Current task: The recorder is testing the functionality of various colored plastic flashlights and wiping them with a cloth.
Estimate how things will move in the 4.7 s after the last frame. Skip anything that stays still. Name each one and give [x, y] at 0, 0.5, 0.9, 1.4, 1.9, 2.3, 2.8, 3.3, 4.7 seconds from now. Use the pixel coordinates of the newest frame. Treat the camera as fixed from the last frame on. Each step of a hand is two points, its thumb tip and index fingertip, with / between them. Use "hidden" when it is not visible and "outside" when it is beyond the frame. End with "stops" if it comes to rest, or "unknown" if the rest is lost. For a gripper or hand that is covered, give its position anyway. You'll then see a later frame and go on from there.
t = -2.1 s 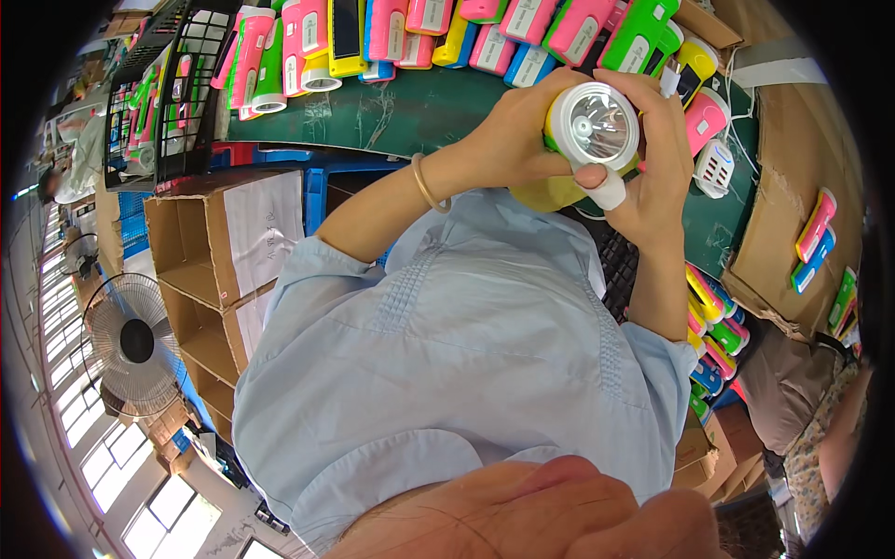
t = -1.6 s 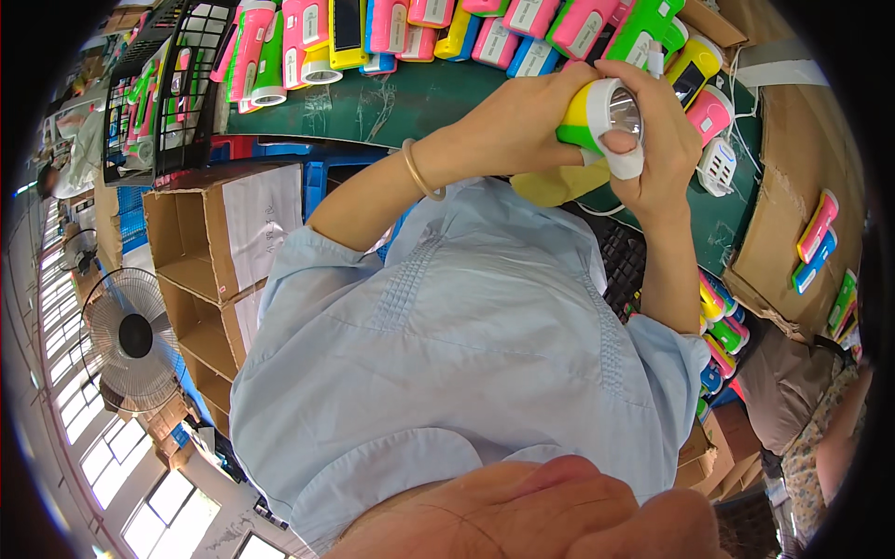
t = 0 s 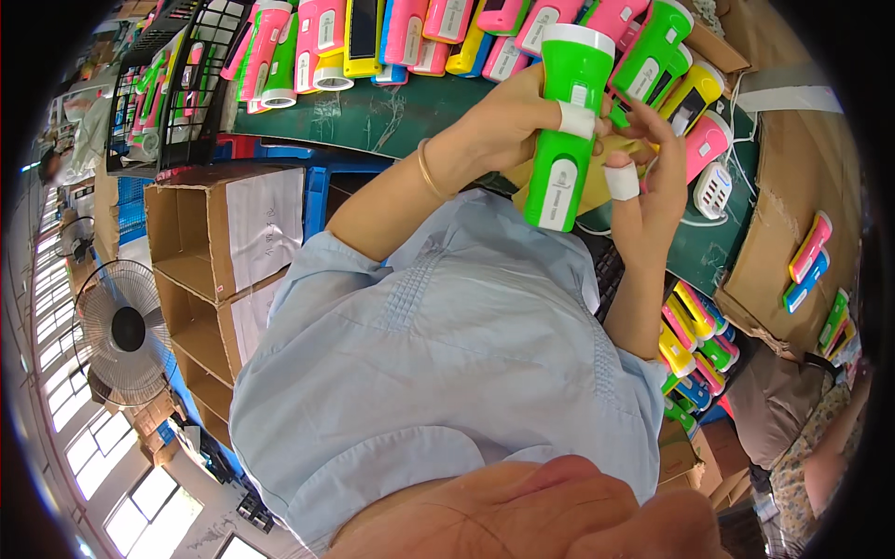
green and yellow flashlight: [566, 129] [591, 96] [609, 103] [592, 104] [647, 120] [804, 210] stops
yellow and pink flashlight: hidden hidden hidden hidden hidden hidden outside [597, 136] [586, 88]
white charging cable: [593, 231] [590, 236] [595, 232] [588, 231] [600, 231] [616, 235] [607, 224] hidden [605, 232]
left hand: [595, 118]/[604, 95] [611, 45]/[625, 59] [622, 56]/[639, 70] [550, 5]/[619, 59] [615, 30]/[615, 32] outside outside [575, 140]/[580, 106] [628, 87]/[622, 60]
right hand: [604, 147]/[637, 103] [607, 170]/[610, 151] [611, 147]/[591, 134] [587, 135]/[603, 120] [656, 145]/[644, 129] [751, 207]/[758, 191] [664, 156]/[633, 136] [556, 154]/[590, 113] [667, 164]/[666, 125]

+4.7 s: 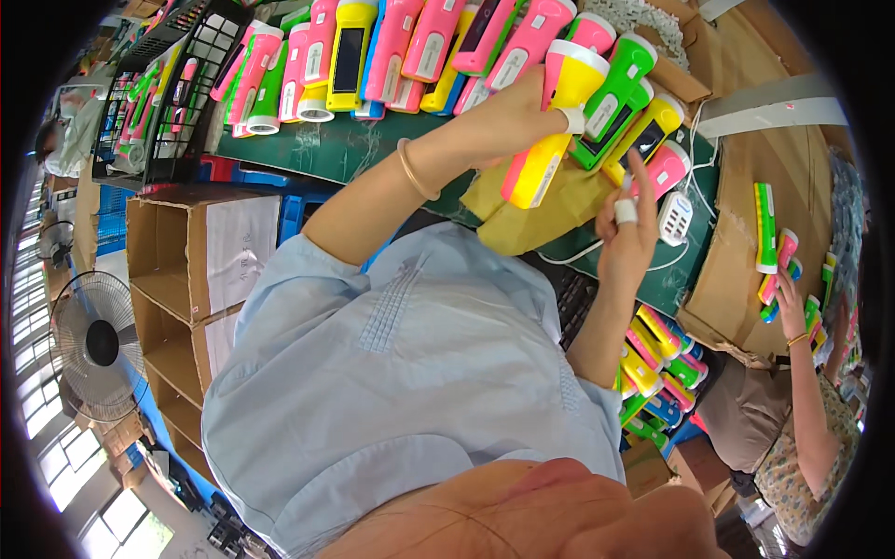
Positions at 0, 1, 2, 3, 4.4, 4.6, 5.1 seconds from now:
yellow and pink flashlight: [551, 126] [537, 196] hidden [497, 120] [526, 138] [533, 133] [567, 120]
white charging cable: [566, 260] [568, 257] [567, 258] [601, 230] [556, 256] [556, 258] [568, 257]
left hand: [589, 124]/[585, 99] [569, 201]/[571, 169] [566, 10]/outside [461, 37]/[537, 63] [554, 176]/[532, 115] [556, 166]/[530, 107] [591, 146]/[585, 89]
right hand: [625, 194]/[625, 158] [599, 118]/[601, 113] [614, 167]/[610, 152] [491, 250]/[488, 223] [567, 156]/[560, 158] [559, 156]/[559, 163] [645, 199]/[630, 175]

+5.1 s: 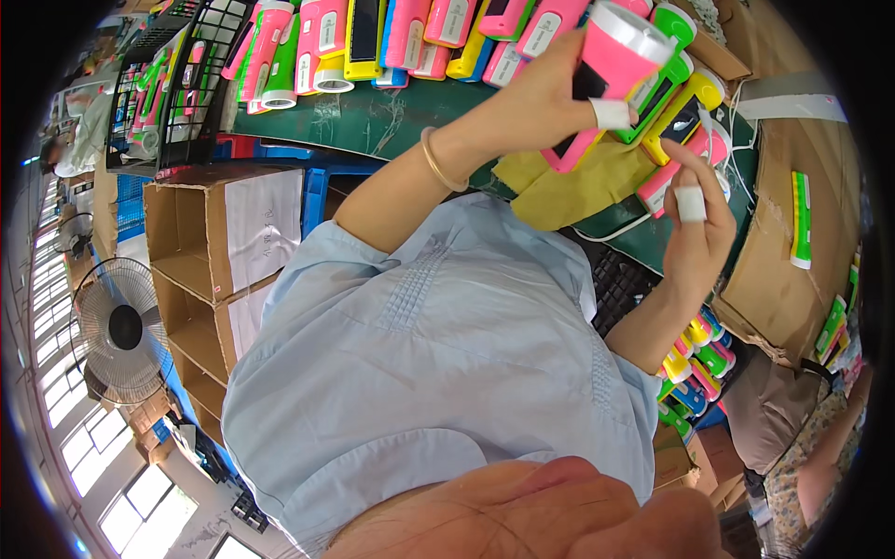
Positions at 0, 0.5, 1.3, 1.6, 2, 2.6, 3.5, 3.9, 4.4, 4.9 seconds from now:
yellow and pink flashlight: [598, 87] [598, 108] [828, 285] hidden hidden hidden hidden hidden hidden hidden
green and yellow flashlight: hidden hidden hidden hidden [529, 62] [562, 115] [533, 18] [553, 64] [513, 85] [532, 114]
white charging cable: [604, 235] [602, 236] [620, 242] [602, 226] [599, 231] [595, 237] [603, 232] [594, 235] [643, 209] [584, 236]
left hand: [627, 116]/[617, 54] [536, 2]/[630, 61] outside outside [556, 115]/[575, 166] [599, 94]/[608, 95] outside [597, 28]/[601, 31] [429, 23]/[539, 29] [566, 100]/[563, 81]
right hand: [685, 175]/[669, 148] [617, 132]/[604, 108] [755, 211]/[761, 192] [659, 140]/[648, 128] [574, 136]/[620, 87] [621, 176]/[625, 157] [659, 146]/[656, 129] [608, 105]/[601, 83] [528, 226]/[516, 198] [604, 163]/[589, 149]

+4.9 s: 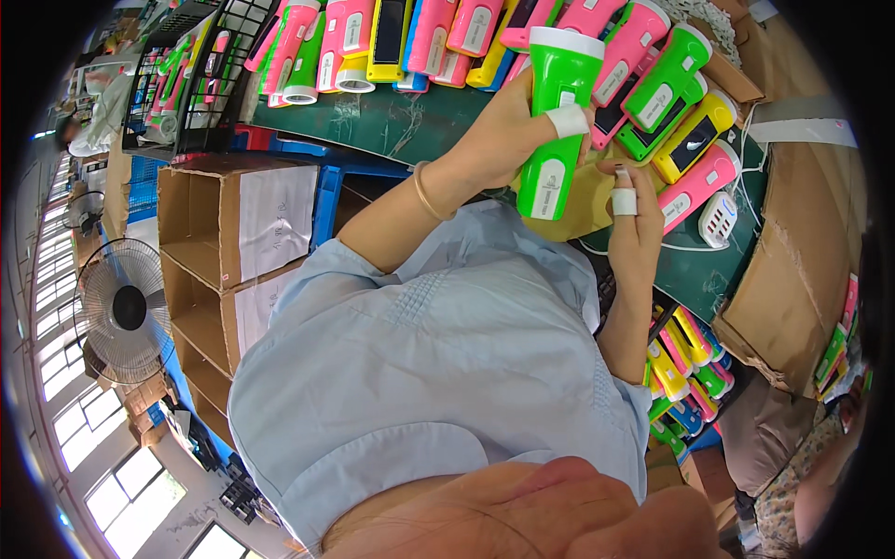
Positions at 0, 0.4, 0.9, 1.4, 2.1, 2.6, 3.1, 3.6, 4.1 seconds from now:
green and yellow flashlight: [557, 126] [582, 140] [575, 123] [590, 136] [795, 254] [826, 319] hidden hidden hidden
yellow and green flashlight: hidden hidden hidden hidden hidden hidden [647, 132] [598, 117] [623, 69]
white charging cable: [594, 252] [609, 251] [601, 250] [603, 253] [623, 251] [617, 247] [602, 255] [597, 249] [608, 250]
left hand: [588, 117]/[586, 97] [608, 147]/[611, 85] [606, 158]/[583, 80] [632, 109]/[636, 83] outside outside [599, 197]/[608, 138] [627, 78]/[634, 90] [652, 58]/[650, 41]
right hand: [619, 181]/[606, 166] [665, 189]/[641, 194] [620, 140]/[623, 154] [633, 162]/[623, 127] [785, 264]/[784, 241] [685, 177]/[678, 163] [625, 153]/[640, 140] [622, 202]/[627, 182] [670, 197]/[664, 174]

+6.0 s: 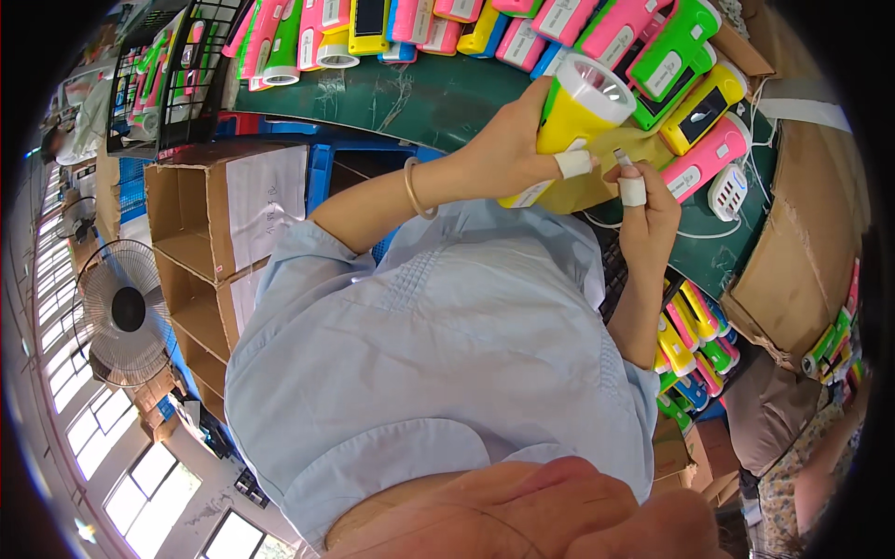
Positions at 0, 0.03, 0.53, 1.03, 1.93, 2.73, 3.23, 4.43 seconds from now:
yellow and green flashlight: [565, 131] [564, 130] [575, 103] [618, 85] [622, 78] [837, 256] [837, 256] hidden
yellow and green flashlight: hidden hidden hidden hidden hidden hidden [679, 106] [586, 18]
white charging cable: [603, 225] [602, 226] [604, 225] [603, 227] [600, 223] [624, 222] [602, 228] [616, 221]
left hand: [589, 176]/[576, 90] [589, 169]/[575, 88] [601, 144]/[589, 61] [615, 132]/[585, 53] outside/[619, 13] unknown
right hand: [620, 173]/[613, 170] [621, 171]/[615, 169] [620, 130]/[621, 131] [629, 118]/[628, 121] [611, 118]/[621, 108] [686, 152]/[679, 138] [625, 140]/[659, 108] [684, 144]/[676, 130]

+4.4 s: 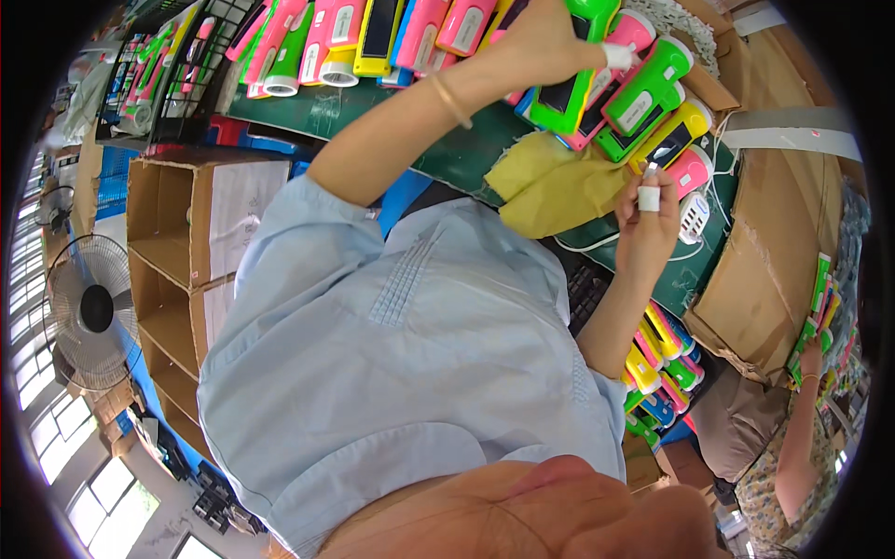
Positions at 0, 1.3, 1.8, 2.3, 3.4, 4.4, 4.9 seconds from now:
yellow and green flashlight: [571, 63] [554, 104] [570, 112] [538, 153] [546, 141] [569, 126] [576, 139]
white charging cable: [583, 247] [646, 206] [579, 249] [625, 226] [574, 250] stops
left hand: [628, 47]/outside [522, 35]/[591, 64] [560, 50]/[598, 74] [439, 141]/[584, 134] [580, 151]/[571, 107] [590, 165]/[567, 84] [597, 114]/[602, 96]
right hand: [648, 177]/[641, 165] [585, 167]/[591, 143] [575, 178]/[575, 160] [535, 224]/[554, 174] [602, 199]/[591, 198] [593, 145]/[599, 155] [589, 166]/[583, 141]

